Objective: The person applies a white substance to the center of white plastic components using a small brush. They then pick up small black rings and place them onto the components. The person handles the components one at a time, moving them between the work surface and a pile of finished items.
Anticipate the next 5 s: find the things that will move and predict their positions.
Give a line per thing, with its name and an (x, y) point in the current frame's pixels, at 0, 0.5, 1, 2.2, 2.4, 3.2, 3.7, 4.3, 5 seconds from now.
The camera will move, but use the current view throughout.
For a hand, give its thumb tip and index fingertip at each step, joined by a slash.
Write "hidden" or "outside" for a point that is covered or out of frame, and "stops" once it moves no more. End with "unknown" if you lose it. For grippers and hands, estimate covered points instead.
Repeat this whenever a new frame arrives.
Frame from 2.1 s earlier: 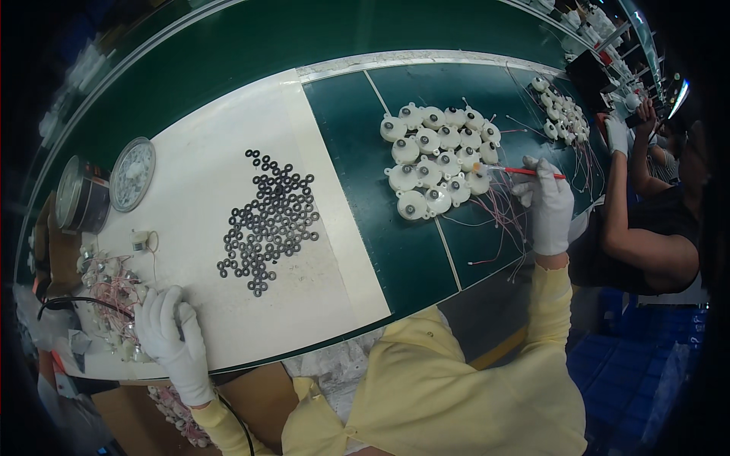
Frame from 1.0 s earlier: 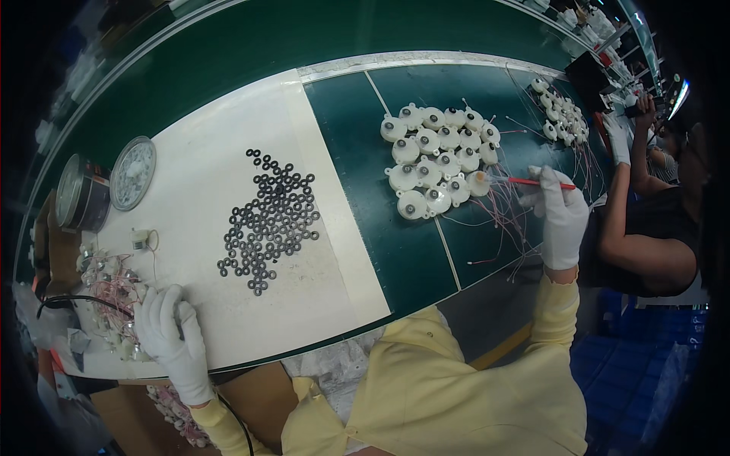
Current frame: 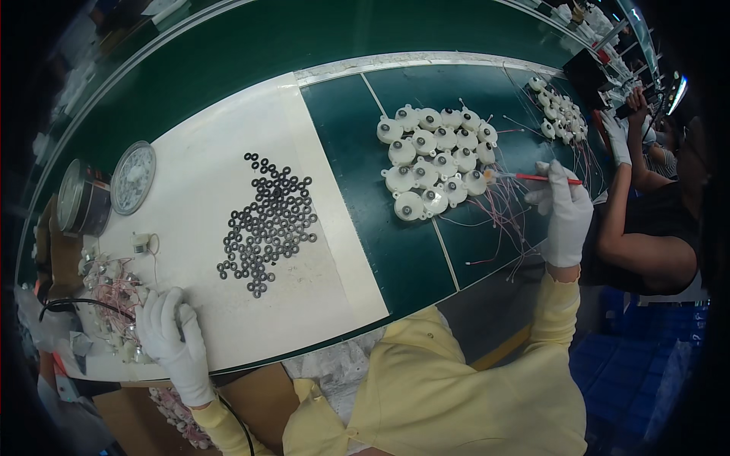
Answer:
small red-handled brush: (532, 177) (510, 151) (514, 157) (506, 129) (511, 132) (504, 115) (485, 102) (496, 98) (503, 106)
right hand: (550, 163)/(535, 163) (531, 138)/(515, 139) (536, 144)/(519, 146) (521, 111)/(508, 118) (526, 114)/(512, 121) (523, 99)/(506, 103) (502, 83)/(486, 91) (509, 80)/(494, 90) (521, 86)/(506, 95)

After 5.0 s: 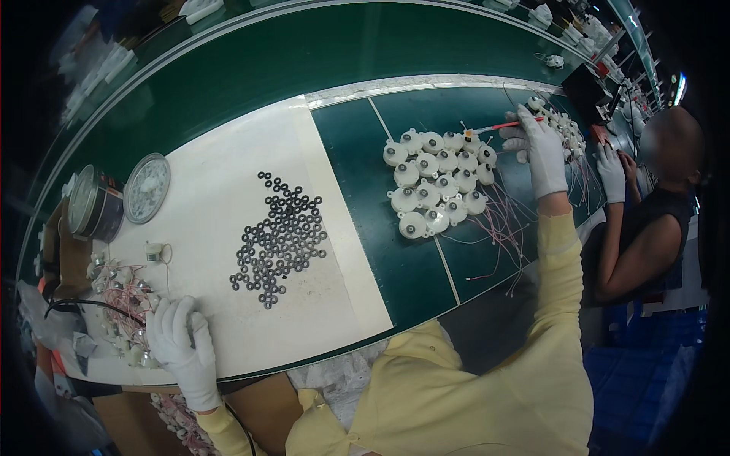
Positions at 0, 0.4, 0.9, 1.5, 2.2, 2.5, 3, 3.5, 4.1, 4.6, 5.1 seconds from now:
small red-handled brush: (503, 127) (503, 128) (507, 129) (506, 123) (492, 142) (497, 141) (509, 144) (517, 154) (515, 165) stops
right hand: (519, 107)/(505, 116) (516, 111)/(502, 119) (521, 112)/(507, 120) (521, 107)/(507, 113) (502, 141)/(486, 134) (512, 138)/(493, 130) (523, 143)/(506, 136) (532, 156)/(516, 147) (532, 177)/(519, 163) (531, 189)/(516, 173) (535, 187)/(519, 173)

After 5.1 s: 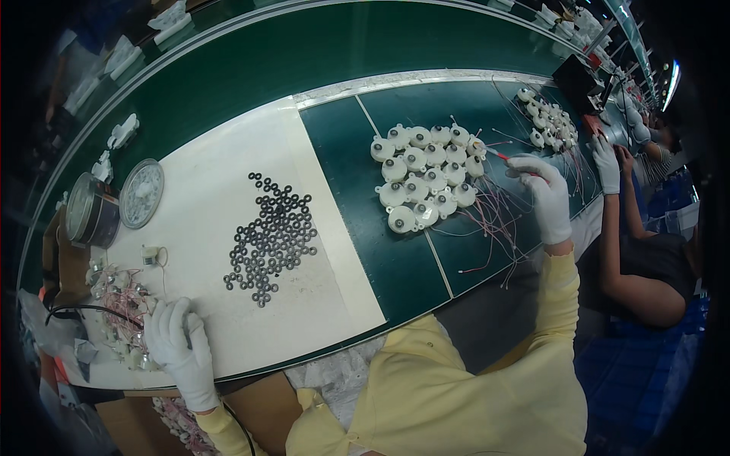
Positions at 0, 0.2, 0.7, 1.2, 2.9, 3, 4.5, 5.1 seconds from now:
small red-handled brush: (505, 158) (508, 162) (513, 164) (505, 172) (508, 168) (508, 171) (137, 208) (144, 229)
left hand: (188, 319)/(181, 303) (189, 320)/(181, 303) (189, 321)/(181, 303) (189, 320)/(181, 302) (189, 320)/(181, 302) (189, 320)/(181, 302) (205, 310)/(188, 298) (186, 367)/(179, 348)
right hand: (527, 178)/(509, 165) (529, 182)/(511, 167) (535, 188)/(517, 172) (525, 196)/(508, 180) (532, 185)/(515, 172) (533, 186)/(514, 174) (159, 213)/(146, 214) (324, 277)/(299, 252)

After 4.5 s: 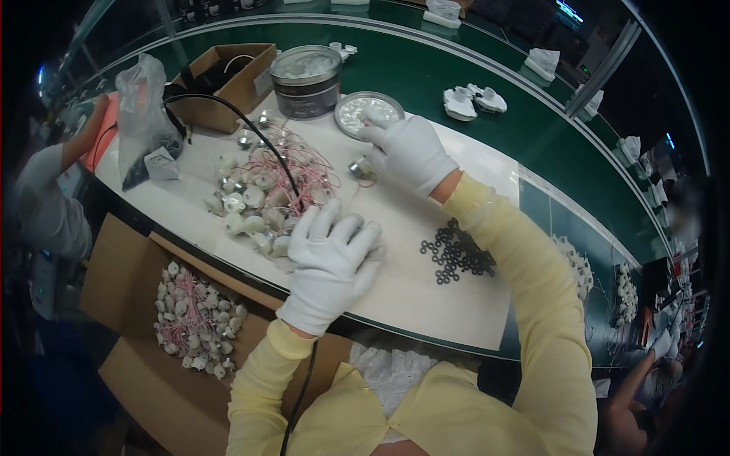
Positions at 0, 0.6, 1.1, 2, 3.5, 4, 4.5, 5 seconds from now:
small red-handled brush: (370, 125) (359, 146) stops
pile of white motors with pink wires: (271, 186) (271, 186) (271, 186) (271, 186) (271, 186) (271, 186) (278, 201) (309, 223)
left hand: (370, 249)/(372, 229) (296, 278)/(309, 259) (238, 340)/(248, 341) (503, 265)/(529, 205) (441, 235)/(454, 194) (312, 265)/(310, 218) (288, 261)/(272, 211) (271, 214)/(243, 172)
right hand: (381, 147)/(367, 136) (494, 291)/(491, 265) (477, 329)/(477, 308) (508, 314)/(517, 276) (579, 300)/(580, 288) (468, 216)/(456, 189) (219, 154)/(227, 137) (263, 188)/(278, 178)

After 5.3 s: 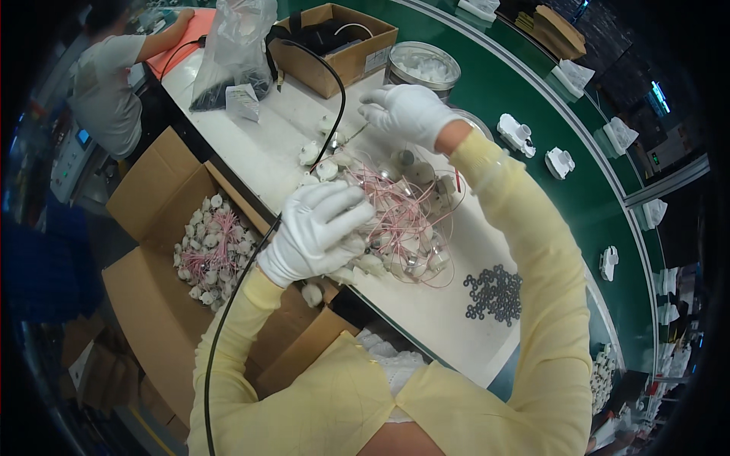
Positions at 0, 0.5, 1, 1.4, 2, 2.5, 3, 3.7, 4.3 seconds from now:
pile of white motors with pink wires: (388, 211) (378, 213) (378, 213) (378, 213) (390, 213) (394, 207) (394, 201) (389, 192) (389, 192)
white and silver motor with wire: (311, 294) (309, 297) (308, 299) (314, 219) hidden hidden hidden hidden hidden
left hand: (352, 241)/(364, 203) (299, 291)/(295, 278) (305, 301)/(292, 295) (330, 221)/(313, 208) (377, 145)/(365, 112) (370, 275)/(378, 235) (383, 246)/(395, 204) (383, 285)/(406, 241) (443, 285)/(462, 258)
right hand: (363, 117)/(368, 107) (393, 126)/(384, 107) (393, 122)/(390, 104) (379, 117)/(394, 116) (398, 153)/(416, 153) (481, 199)/(478, 185) (450, 209)/(447, 195) (494, 186)/(483, 195) (460, 165)/(466, 181)

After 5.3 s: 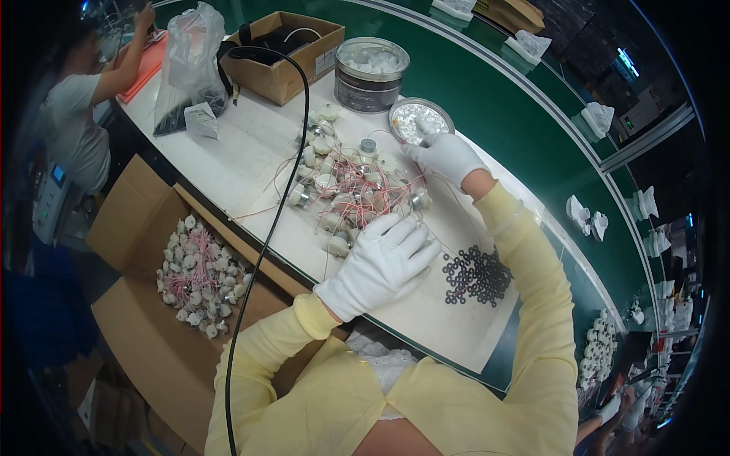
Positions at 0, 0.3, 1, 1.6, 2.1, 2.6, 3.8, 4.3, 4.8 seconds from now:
small red-handled brush: (411, 148) (407, 145) (405, 97) (403, 83) (382, 106) (365, 123) (391, 117) stops
white and silver motor with wire: (420, 201) (420, 201) (420, 201) (420, 201) (420, 201) (420, 201) (419, 205) (480, 282) (520, 340)
left hand: (421, 269)/(435, 243) (421, 268)/(434, 242) (421, 267)/(432, 243) (422, 266)/(432, 244) (420, 265)/(432, 244) (420, 267)/(431, 244) (416, 259)/(426, 239) (414, 252)/(427, 235) (477, 324)/(499, 286)
right hand: (409, 161)/(417, 138) (407, 154)/(418, 153) (412, 89)/(407, 92) (412, 74)/(401, 84) (394, 104)/(403, 97) (374, 124)/(371, 122) (419, 215)/(408, 189) (603, 309)/(633, 245) (520, 349)/(517, 332)

